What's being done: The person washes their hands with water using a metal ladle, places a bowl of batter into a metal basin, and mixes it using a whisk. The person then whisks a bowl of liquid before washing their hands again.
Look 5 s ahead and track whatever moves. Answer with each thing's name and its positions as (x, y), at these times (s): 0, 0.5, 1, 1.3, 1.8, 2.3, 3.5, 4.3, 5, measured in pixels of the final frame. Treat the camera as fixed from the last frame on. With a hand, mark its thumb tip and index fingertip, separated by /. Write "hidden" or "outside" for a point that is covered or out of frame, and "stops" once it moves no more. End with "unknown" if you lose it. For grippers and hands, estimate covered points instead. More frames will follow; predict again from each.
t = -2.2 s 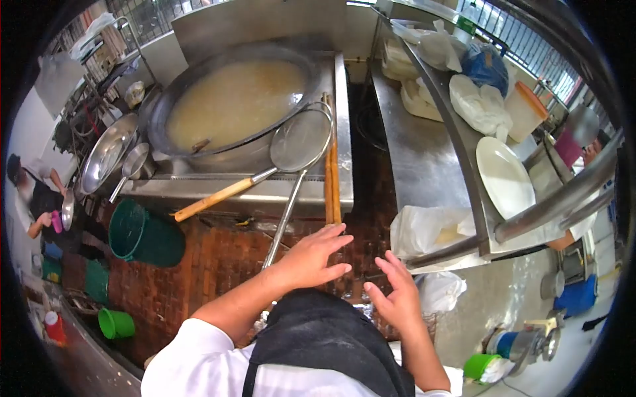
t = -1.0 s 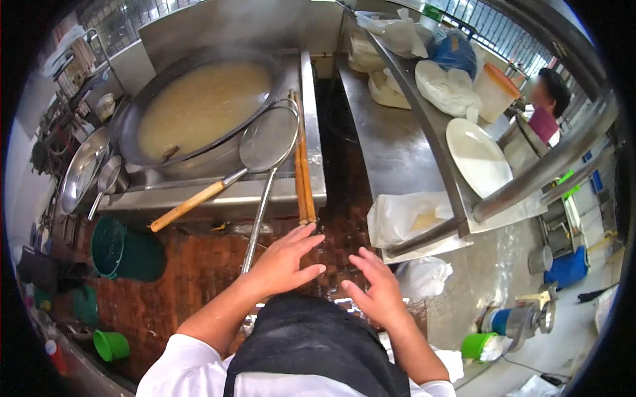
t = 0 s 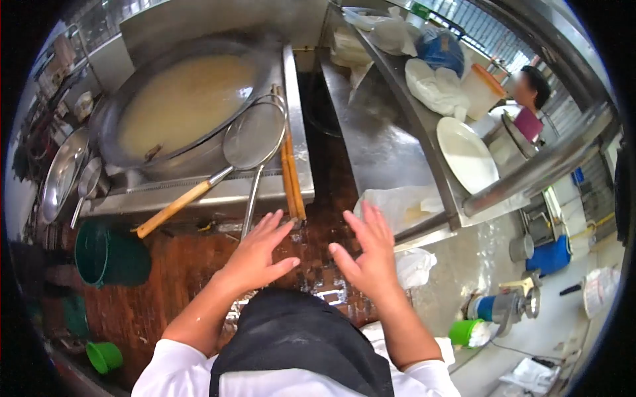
mesh strainer with wooden handle: (232, 169) (232, 169) (232, 169) (232, 169) (232, 169) (232, 169) (232, 169) (217, 166) (219, 172)
left hand: (293, 264)/(288, 224) (266, 259)/(266, 222) (256, 252)/(256, 212) (258, 250)/(255, 213) unknown
right hand: (338, 249)/(351, 214) (315, 239)/(329, 206) (299, 231)/(313, 200) (297, 226)/(309, 194) (298, 225)/(310, 195) (287, 226)/(298, 196) (298, 238)/(313, 206) (307, 253)/(322, 228) (293, 254)/(303, 233)

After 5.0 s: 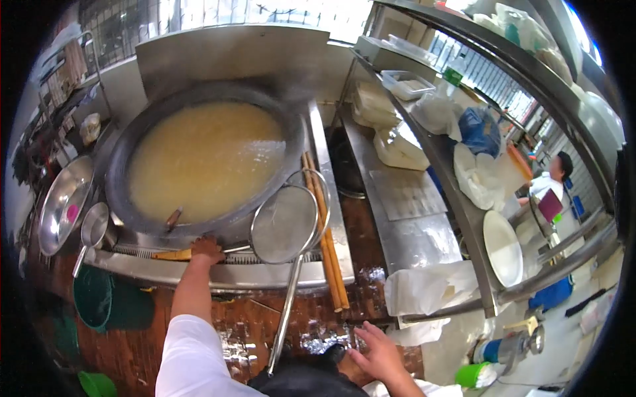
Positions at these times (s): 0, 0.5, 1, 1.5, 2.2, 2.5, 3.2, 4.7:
mesh strainer with wooden handle: (248, 247) (254, 246) (260, 254) (292, 260) (285, 255) stops
left hand: (223, 257)/(211, 241) (228, 261)/(214, 251) (221, 300)/(213, 289) (276, 312)/(277, 324) (246, 289)/(258, 303) (263, 294)/(270, 297) (251, 301)/(286, 322) (173, 291)/(182, 292)
right hand: (351, 352)/(359, 331) (340, 355)/(347, 335) (335, 353)/(340, 333) (337, 357)/(342, 336) (343, 365)/(348, 345) (288, 358)/(290, 337) (333, 340)/(331, 333) (326, 351)/(322, 343)

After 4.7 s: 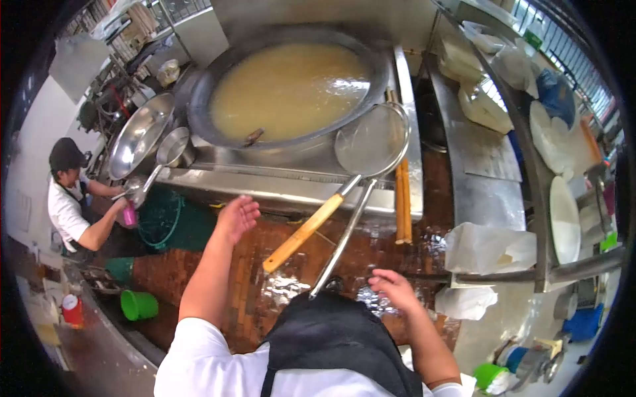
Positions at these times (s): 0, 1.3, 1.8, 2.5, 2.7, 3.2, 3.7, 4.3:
saucepan-shaped metal ladle: (174, 150) (177, 146) (171, 140) (228, 127) (298, 130) (378, 109) (390, 96) (405, 108)
left hand: (242, 196)/(251, 199) (176, 174)/(167, 166) (188, 163)/(187, 164) (221, 202)/(219, 192) (284, 213)/(278, 200) (353, 182)/(342, 168) (371, 160)/(361, 150) (390, 173)/(381, 163)
right hand: (376, 281)/(375, 273) (333, 278)/(339, 274) (337, 273)/(344, 267) (400, 194)/(407, 183) (390, 197)/(396, 184) (394, 152)/(392, 149) (426, 136)/(421, 134) (417, 142)/(416, 147)

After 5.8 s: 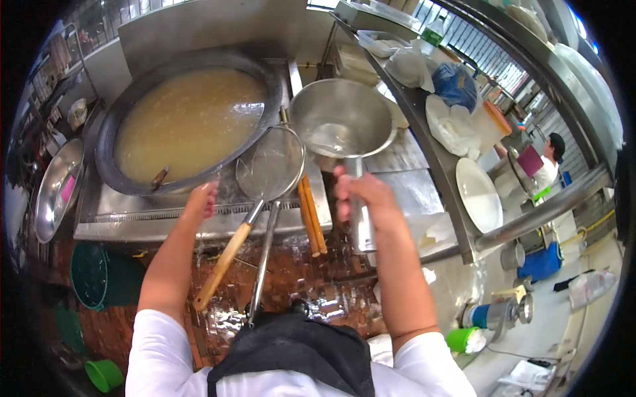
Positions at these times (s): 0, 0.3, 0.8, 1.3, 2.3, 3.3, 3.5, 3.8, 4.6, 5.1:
saucepan-shaped metal ladle: (343, 122) (438, 126) (479, 177) (481, 179) (476, 190) stops
left hand: (214, 188)/(212, 194) (139, 246)/(136, 249) (187, 314)/(188, 317) (188, 306)/(188, 309) (200, 318)/(201, 323) (182, 275)/(177, 267) (183, 276)/(177, 267) (190, 279)/(184, 269) stops
right hand: (346, 179)/(341, 175) (461, 176)/(445, 167) (494, 189)/(485, 185) (505, 187)/(493, 180) (332, 303)/(335, 301) (277, 275)/(292, 244) (258, 280)/(271, 238) (259, 284)/(270, 241) (264, 281)/(270, 245) (266, 282)/(271, 247)

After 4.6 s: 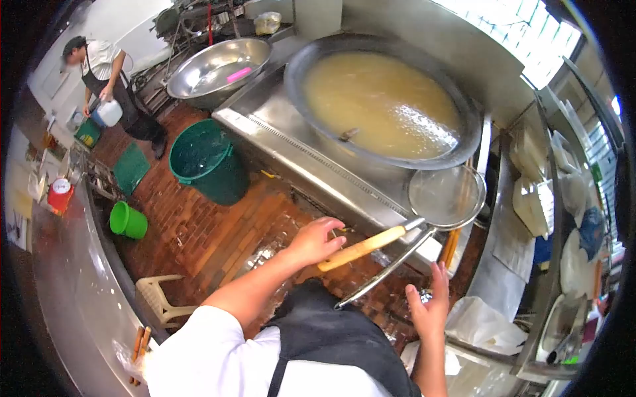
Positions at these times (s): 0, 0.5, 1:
left hand: (342, 241)/(340, 227) (343, 242)/(341, 229) (365, 264)/(372, 227)

